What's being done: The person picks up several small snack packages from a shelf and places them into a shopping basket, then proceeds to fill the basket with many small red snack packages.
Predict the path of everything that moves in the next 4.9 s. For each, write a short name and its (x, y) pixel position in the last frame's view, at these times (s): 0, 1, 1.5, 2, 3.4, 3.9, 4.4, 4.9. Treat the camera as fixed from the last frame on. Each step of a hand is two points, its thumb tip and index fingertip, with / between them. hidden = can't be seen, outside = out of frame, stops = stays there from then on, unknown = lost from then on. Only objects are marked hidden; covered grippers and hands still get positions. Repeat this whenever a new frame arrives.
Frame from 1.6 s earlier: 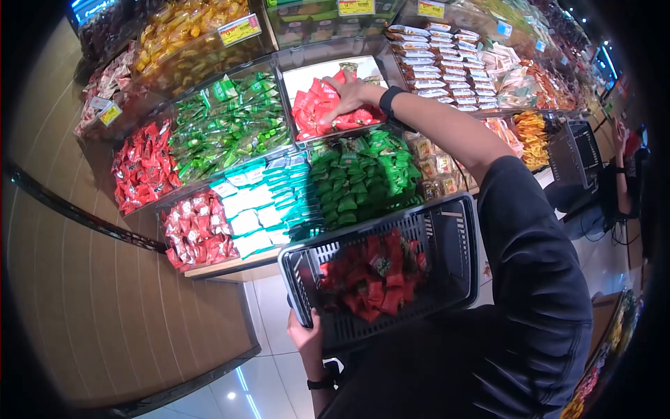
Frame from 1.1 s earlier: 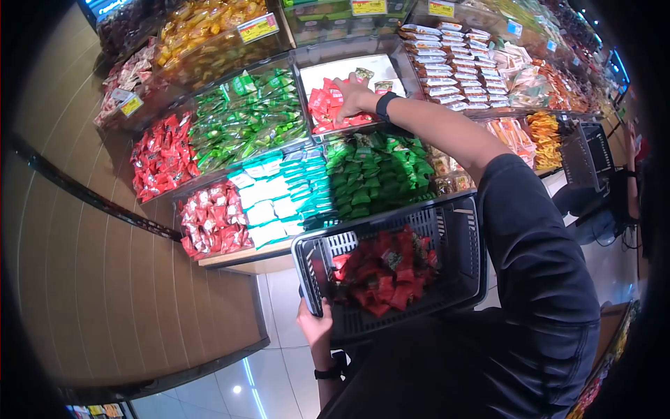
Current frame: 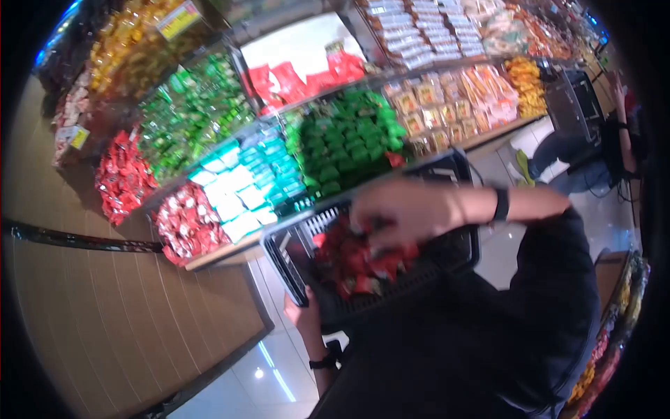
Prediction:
small red snack packet: (395, 159) (399, 152) (538, 149) (404, 269) hidden hidden hidden hidden
handful of red snack packets: (343, 67) (343, 67) (343, 67) (343, 67) (343, 67) (349, 69) (346, 64) (391, 68)
left hand: (307, 290)/(295, 287) (307, 288)/(297, 288) (309, 288)/(294, 287) (355, 292)/(346, 285) (310, 278)/(268, 265) (307, 280)/(271, 268) stops
right hand: (380, 240)/(364, 219) (405, 159)/(402, 159) (510, 161)/(511, 132) (405, 277)/(402, 268) (332, 79)/(324, 40) (341, 91)/(335, 66) (345, 81)/(338, 65) (387, 83)/(351, 61)

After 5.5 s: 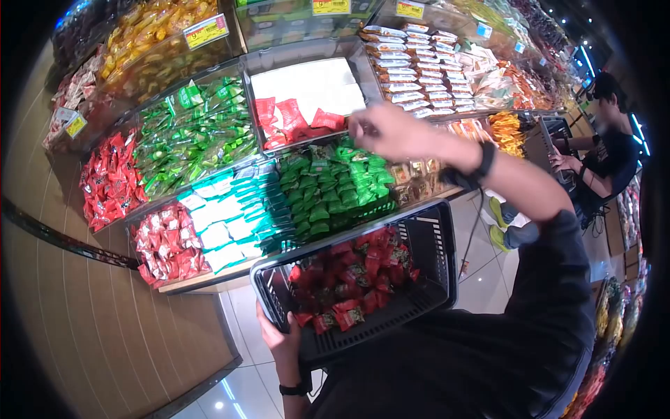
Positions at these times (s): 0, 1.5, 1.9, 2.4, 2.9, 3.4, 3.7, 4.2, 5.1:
few red snack packets: (328, 120) (323, 123) (324, 124) (391, 169) hidden hidden hidden hidden hidden
handful of red snack packets: (280, 118) (280, 118) (280, 118) (280, 118) (280, 118) (271, 120) (271, 123) (273, 123) (380, 250)
right hand: (361, 147)/(357, 142) (307, 134)/(319, 111) (319, 139)/(324, 131) (381, 174)/(365, 164) (291, 135)/(293, 116) (269, 145)/(271, 109) (270, 152)/(267, 106) (272, 144)/(261, 112) (386, 283)/(371, 258)

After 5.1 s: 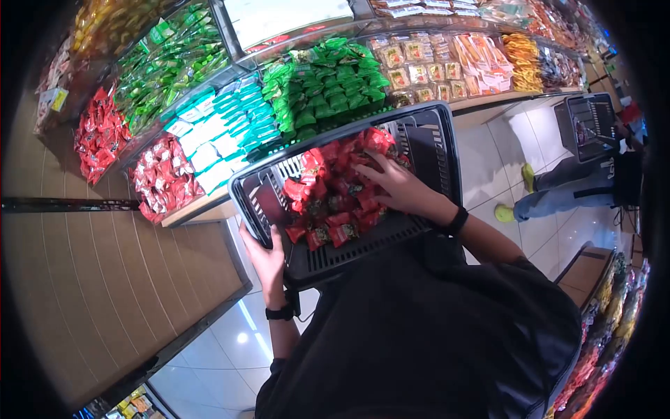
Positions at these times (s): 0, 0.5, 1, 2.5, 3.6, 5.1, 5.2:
black shopping basket: (345, 194) (348, 185) (351, 181) (354, 198) (354, 198) (346, 193) (346, 193)
small red snack packet: hidden hidden hidden (365, 218) (358, 205) (329, 20) (330, 24)
left hand: (273, 228)/(248, 216) (266, 231)/(247, 229) (269, 247)/(261, 244) (340, 218)/(353, 221) (347, 209)/(344, 207) (278, 231)/(247, 221) (279, 233)/(248, 223)
right hand: (378, 193)/(358, 163) (440, 156)/(449, 143) (448, 166)/(453, 161) (387, 220)/(383, 213) (366, 227)/(358, 207) (336, 17)/(332, 11) (339, 21)/(334, 18)

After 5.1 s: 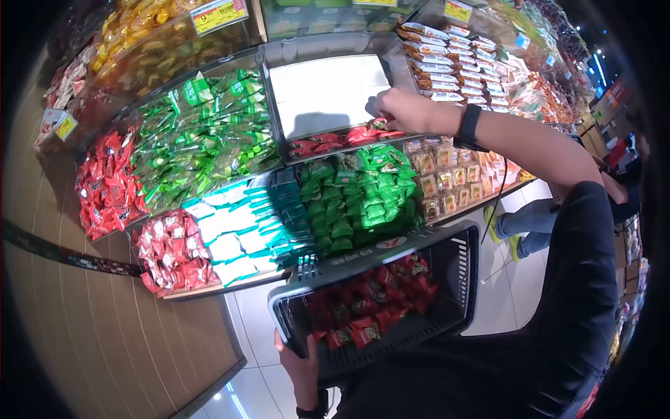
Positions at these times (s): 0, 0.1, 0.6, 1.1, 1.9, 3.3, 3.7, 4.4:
black shopping basket: (375, 302) (375, 301) (375, 301) (372, 301) (389, 300) (389, 300) (378, 301) (376, 304)
small red snack packet: hidden hidden hidden hidden (424, 282) (404, 313) (383, 115) (352, 128)
left hand: (309, 339)/(276, 327) (310, 340)/(277, 329) (310, 339)/(279, 329) (309, 337)/(276, 329) (383, 339)/(365, 322) (399, 321)/(399, 306) (302, 324)/(266, 312) (304, 322)/(270, 311)
right hand: (390, 125)/(387, 117) (390, 128)/(386, 123) (387, 126)/(386, 124) (446, 288)/(440, 277) (424, 292)/(420, 279) (428, 314)/(424, 306) (397, 123)/(399, 114) (354, 136)/(348, 127)

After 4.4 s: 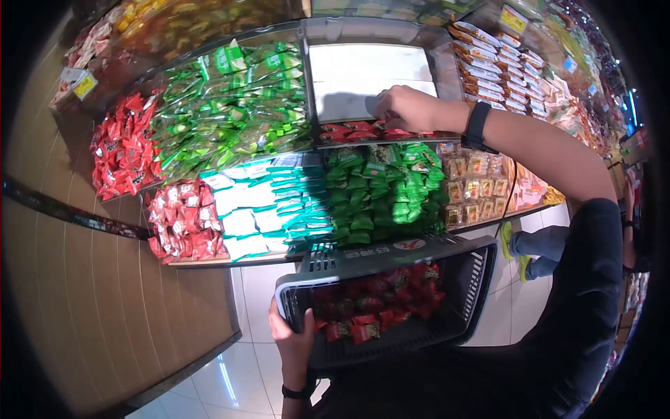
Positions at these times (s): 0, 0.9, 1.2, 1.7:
black shopping basket: (383, 304) (382, 308) (388, 307) (407, 327)
left hand: (309, 311)/(276, 296) (308, 309)/(276, 294) (310, 314)/(277, 299) (383, 331)/(372, 309)
right hand: (390, 128)/(385, 118) (462, 268)/(462, 262) (417, 278)/(430, 254) (435, 289)/(439, 279)

